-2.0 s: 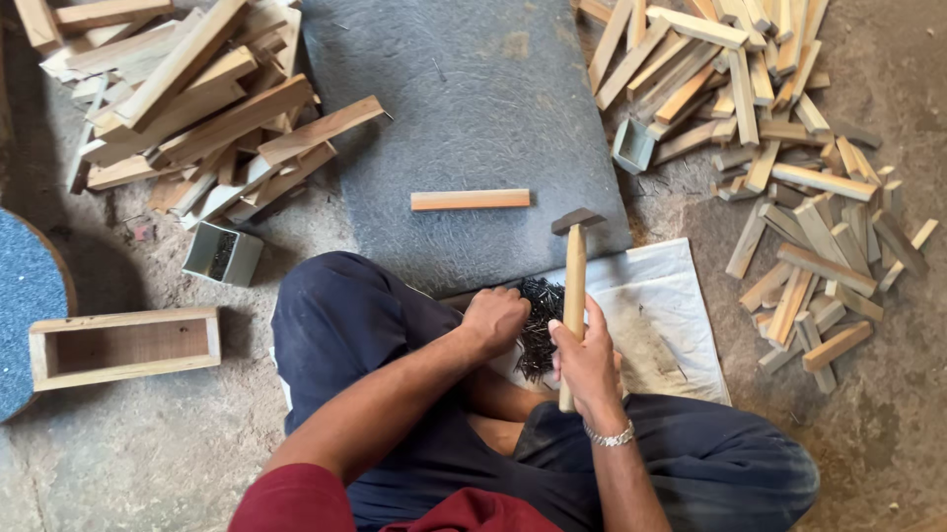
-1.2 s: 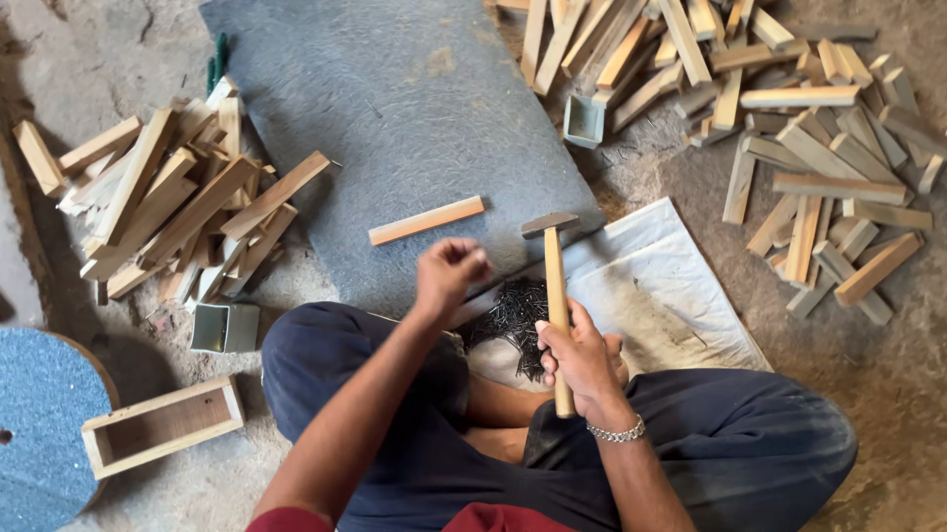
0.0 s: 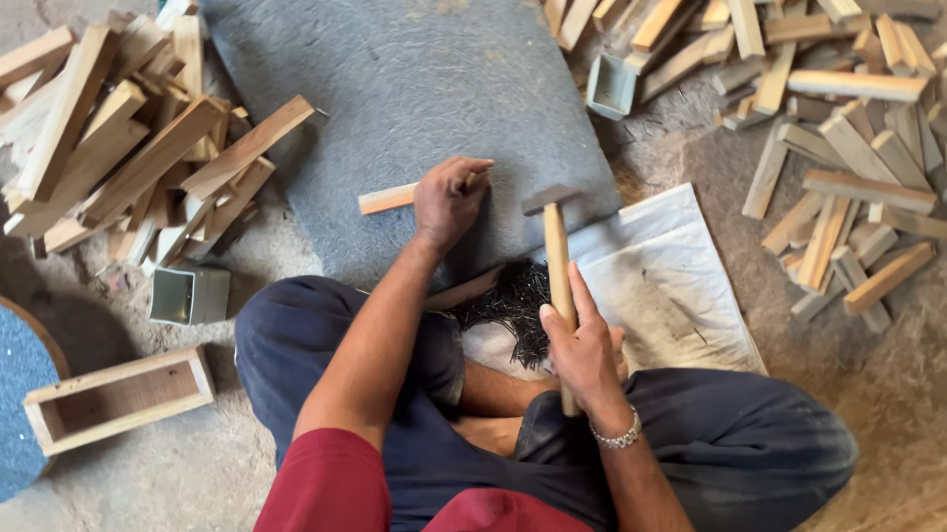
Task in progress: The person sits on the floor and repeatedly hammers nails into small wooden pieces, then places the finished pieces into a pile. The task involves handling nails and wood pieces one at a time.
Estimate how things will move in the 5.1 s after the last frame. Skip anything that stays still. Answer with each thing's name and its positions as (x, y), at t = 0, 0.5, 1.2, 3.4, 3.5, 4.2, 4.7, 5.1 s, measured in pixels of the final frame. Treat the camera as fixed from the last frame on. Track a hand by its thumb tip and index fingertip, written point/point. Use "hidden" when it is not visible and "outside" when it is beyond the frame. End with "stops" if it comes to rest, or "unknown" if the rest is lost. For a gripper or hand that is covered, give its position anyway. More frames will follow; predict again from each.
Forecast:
wooden-handled hammer: (559, 278) (527, 219) (561, 191) (585, 261) (586, 261) (528, 257) (557, 290) (554, 294)
left hand: (487, 172)/(487, 164) (483, 179)/(459, 119) (468, 179)/(447, 117) unknown
right hand: (544, 314)/(573, 270) (522, 278)/(544, 224) (534, 272)/(566, 222) (577, 311)/(592, 281) (570, 305)/(587, 275) (520, 288)/(543, 235) (538, 323)/(565, 277) (538, 326)/(564, 282)

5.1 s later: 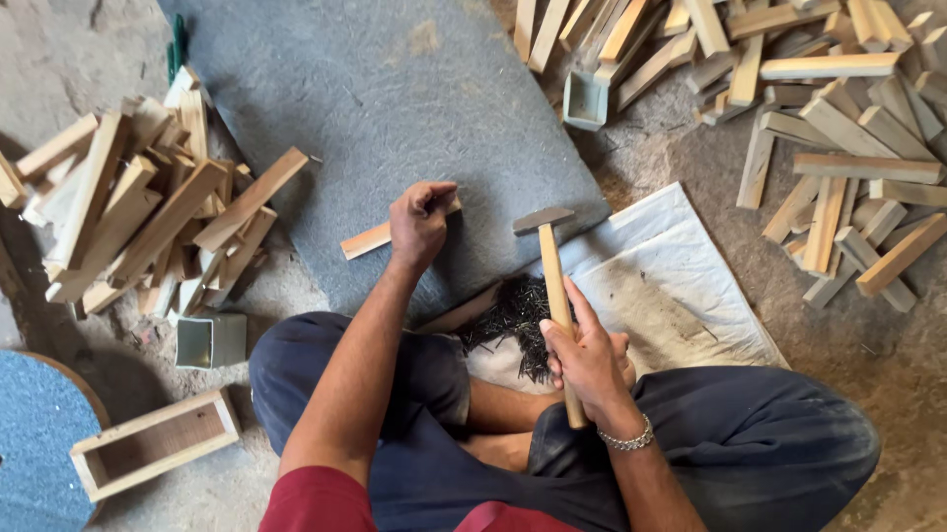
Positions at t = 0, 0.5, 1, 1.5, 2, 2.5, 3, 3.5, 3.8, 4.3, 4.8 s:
wooden-handled hammer: (558, 296) (559, 293) (527, 264) (505, 216) (541, 320) (566, 316) (536, 327) (526, 288) (526, 284) (547, 311) (535, 273)
orange-toned wooden strip: (397, 229) (397, 229) (405, 223) (405, 223) (413, 229) (283, 173) hidden hidden hidden (74, 187) (74, 187)
pale striped wooden strip: (824, 225) (824, 225) (824, 225) (824, 225) (824, 225) (824, 225) (824, 225) (808, 220) (761, 225) (448, 227) (421, 260)
left hand: (450, 193)/(452, 185) (452, 192)/(454, 185) (457, 195)/(445, 165) (455, 204)/(413, 151) (451, 204)/(441, 175) (299, 236)/(317, 200) (615, 228)/(621, 198) (796, 263)/(776, 249) (677, 258)/(687, 256) (400, 252)/(409, 239) (496, 341)/(498, 332)
right hand: (544, 329)/(568, 282) (544, 327)/(570, 280) (520, 310)/(541, 253) (501, 285)/(517, 228) (530, 339)/(547, 287) (556, 342)/(579, 289) (526, 326)/(547, 289) (543, 331)/(557, 296) (535, 319)/(551, 285) (528, 326)/(554, 285) (520, 323)/(541, 265)

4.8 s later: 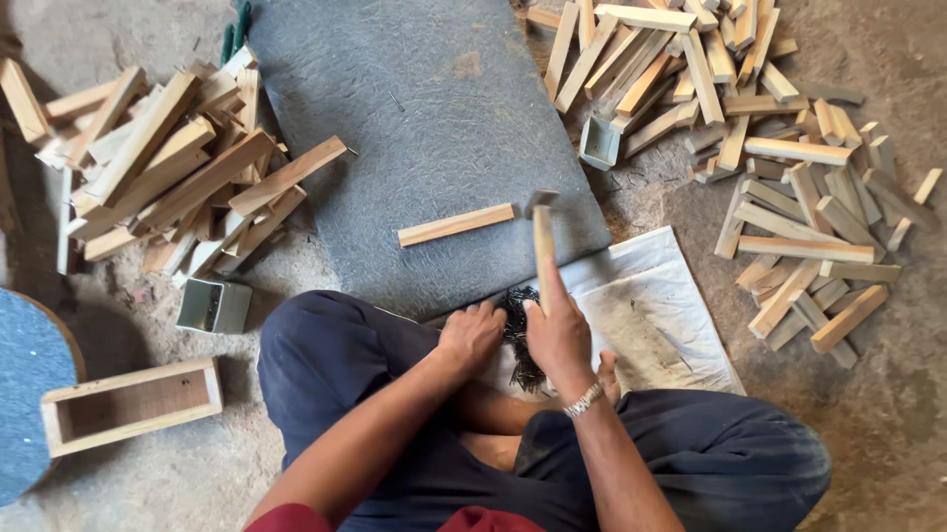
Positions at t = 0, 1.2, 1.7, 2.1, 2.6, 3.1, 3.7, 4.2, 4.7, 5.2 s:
wooden-handled hammer: (546, 263) (537, 291) (540, 303) (542, 312) (546, 325) (546, 327) (543, 323) (514, 262) (523, 280) (547, 326)
pale striped wooden strip: (457, 225) (457, 225) (457, 225) (457, 225) (457, 225) (457, 225) (457, 225) (419, 246) (420, 242) (476, 185)
right hand: (527, 307)/(552, 257) (554, 339)/(583, 310) unknown

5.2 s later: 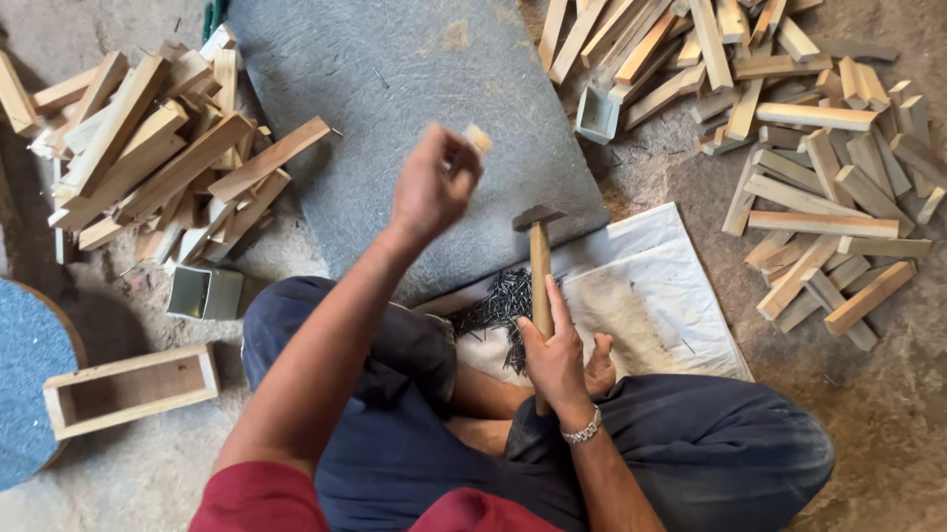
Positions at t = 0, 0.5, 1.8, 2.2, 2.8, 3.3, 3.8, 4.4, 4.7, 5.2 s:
wooden-handled hammer: (542, 293) (539, 294) (542, 282) (545, 303) (544, 297) (506, 228) (525, 229) (539, 299) (539, 304) (525, 299)
pale striped wooden strip: (462, 145) (426, 196) (407, 207) (407, 207) (407, 207) (384, 209) (391, 213) (400, 210) (209, 141) hidden
left hand: (469, 165)/(450, 153) (424, 219)/(407, 208) (482, 245)/(483, 249) (465, 195)/(468, 190) (464, 194)/(469, 188) (463, 200)/(449, 155) (452, 204)/(436, 150) (431, 204)/(441, 194) (238, 135)/(278, 106) (547, 155)/(543, 152)
right hand: (520, 322)/(552, 276) (519, 320)/(550, 274) (525, 313)/(556, 268) (524, 332)/(555, 284) (526, 330)/(559, 283) (487, 286)/(513, 232) (494, 283)/(521, 237) (519, 329)/(546, 280) (520, 330)/(547, 281) (510, 315)/(537, 282)

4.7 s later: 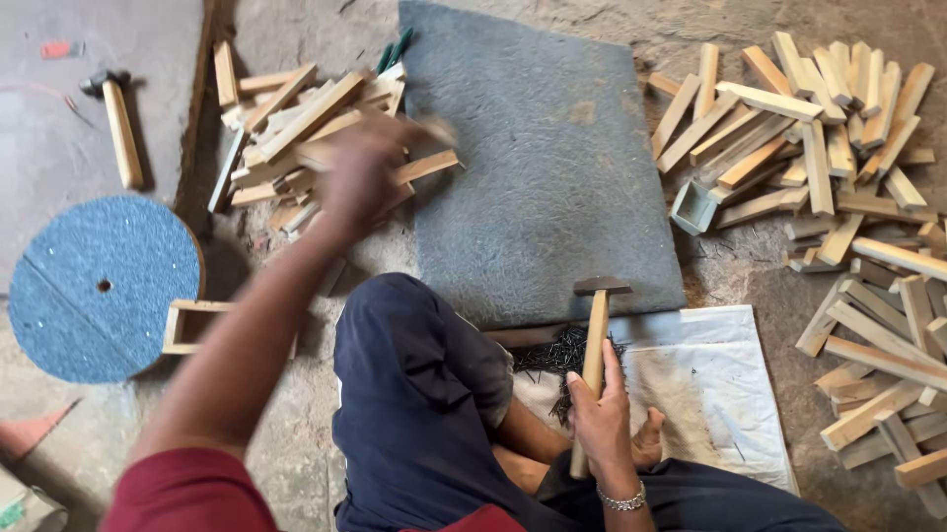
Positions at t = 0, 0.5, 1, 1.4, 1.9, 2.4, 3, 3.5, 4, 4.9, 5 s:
wooden-handled hammer: (593, 359) (580, 352) (580, 347) (580, 343) (596, 359) (580, 305) (593, 367) (595, 370) (598, 370) (595, 359) (591, 354)
pale striped wooden strip: (377, 143) hidden hidden hidden (279, 88) stops
reddish-brown wooden strip: hidden hidden (721, 158) (695, 188) (530, 256) (500, 257) stops
left hand: (394, 146)/(431, 132) (631, 229)/(628, 226) (717, 199)/(700, 188) (643, 200)/(635, 219) (484, 265)/(489, 257) (542, 371)/(542, 370) (542, 361)/(538, 356) (546, 360)/(553, 350) (547, 258)/(553, 255) (552, 249)/(558, 243) (553, 251)/(558, 242)
right hand: (569, 377)/(606, 341) (564, 361)/(594, 341) (570, 350)/(591, 329) (568, 346)/(588, 328) (569, 375)/(607, 346) (563, 339)/(598, 295) (566, 386)/(605, 352) (569, 388)/(607, 355) (573, 387)/(612, 355) (567, 380)/(610, 346) (567, 374)/(609, 339)

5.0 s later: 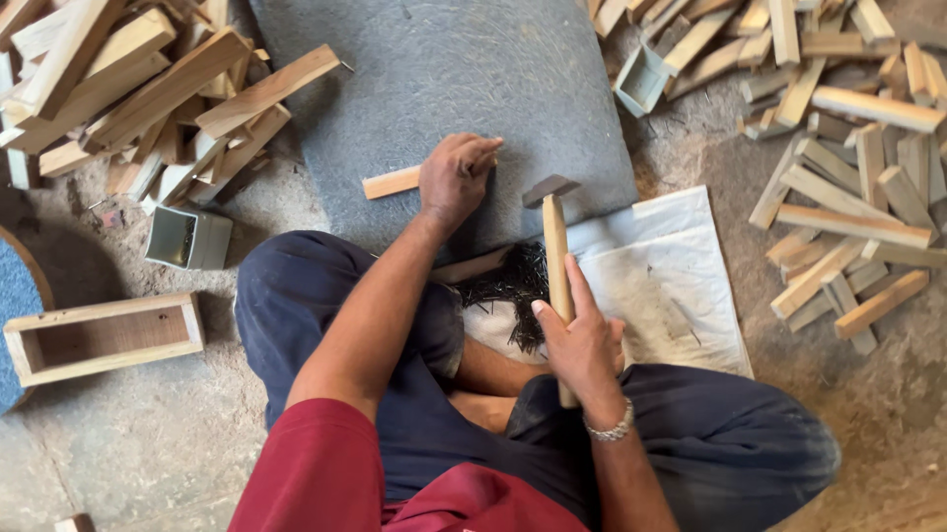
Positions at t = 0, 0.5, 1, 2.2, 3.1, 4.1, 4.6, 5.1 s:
wooden-handled hammer: (558, 270) (524, 205) (526, 214) (558, 229) (566, 277) (563, 274) (551, 266) (497, 194)
reddish-brown wooden strip: (426, 174) (418, 176) (419, 174) (412, 165) (412, 165) (412, 165) (412, 165) (379, 158)
left hand: (493, 152)/(497, 139) (487, 159)/(463, 92) (469, 161)/(460, 101) (493, 289)/(497, 277) (511, 291)/(519, 288) (470, 138)/(476, 132) (470, 138)/(476, 131) (466, 146)/(441, 84)
right hand: (535, 300)/(575, 249) (512, 257)/(542, 197) (514, 263)/(540, 212) (539, 272)/(575, 220) (543, 310)/(579, 259) (542, 307)/(581, 259) (529, 299)/(568, 249) (492, 241)/(515, 182)

